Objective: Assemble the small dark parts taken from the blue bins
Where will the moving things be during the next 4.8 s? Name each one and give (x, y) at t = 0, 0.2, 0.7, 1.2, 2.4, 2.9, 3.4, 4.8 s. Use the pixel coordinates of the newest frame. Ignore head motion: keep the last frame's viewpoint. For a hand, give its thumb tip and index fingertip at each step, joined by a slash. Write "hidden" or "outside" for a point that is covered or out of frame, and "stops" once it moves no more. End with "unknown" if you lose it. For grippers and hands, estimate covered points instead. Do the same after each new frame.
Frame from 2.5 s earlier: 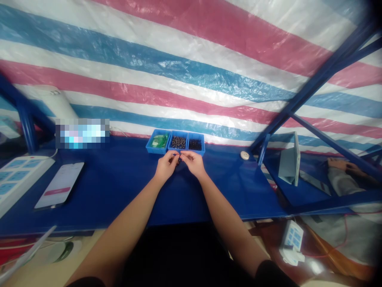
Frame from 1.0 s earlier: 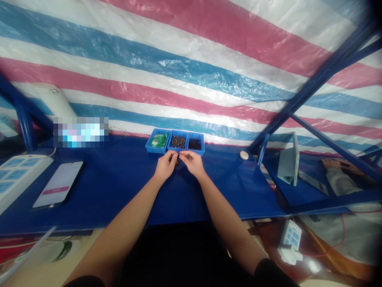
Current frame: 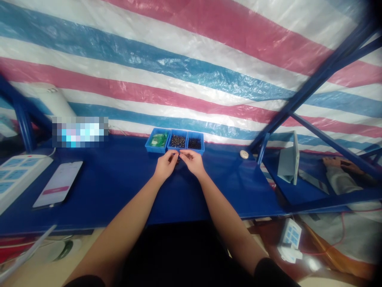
small dark part: (179, 152) (179, 152) (179, 152) (179, 152) (179, 153) (188, 150) hidden hidden
right hand: (181, 155)/(180, 151) (181, 155)/(180, 151) (181, 155)/(180, 151) (181, 155)/(180, 152) (180, 156)/(180, 152) (188, 150)/(188, 148) (192, 149)/(192, 143) (181, 155)/(180, 152)

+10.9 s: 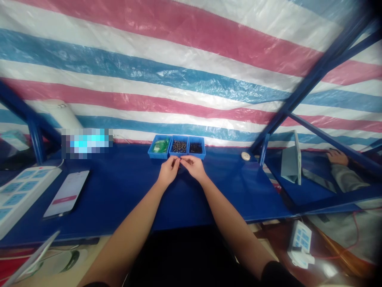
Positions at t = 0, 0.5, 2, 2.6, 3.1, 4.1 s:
small dark part: (180, 158) (191, 150) hidden hidden hidden hidden
right hand: (182, 161)/(181, 158) (192, 152)/(192, 149) (192, 143)/(192, 141) (195, 153)/(192, 152) unknown

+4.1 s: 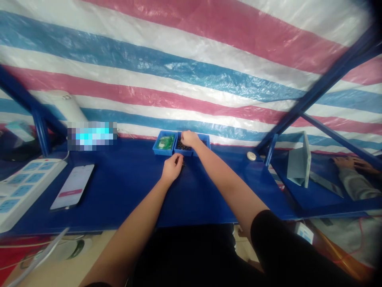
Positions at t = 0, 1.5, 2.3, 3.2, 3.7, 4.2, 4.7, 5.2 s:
small dark part: hidden hidden (184, 164) (188, 155) stops
right hand: (184, 139)/(183, 138) (200, 139)/(196, 140) (185, 166)/(185, 166) (190, 156)/(189, 153) (188, 158)/(188, 155) (189, 157)/(187, 155) (188, 158)/(186, 155) (187, 160)/(185, 156)

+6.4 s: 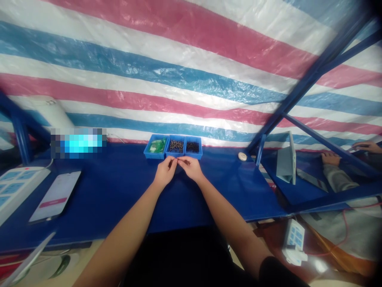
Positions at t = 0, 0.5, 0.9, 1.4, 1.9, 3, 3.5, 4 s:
left hand: (177, 161)/(177, 165) (176, 161)/(176, 166) (175, 160)/(175, 166) (176, 161)/(176, 164) (175, 160)/(175, 167) (168, 157)/(170, 162) (173, 159)/(174, 158) (178, 161)/(178, 162)

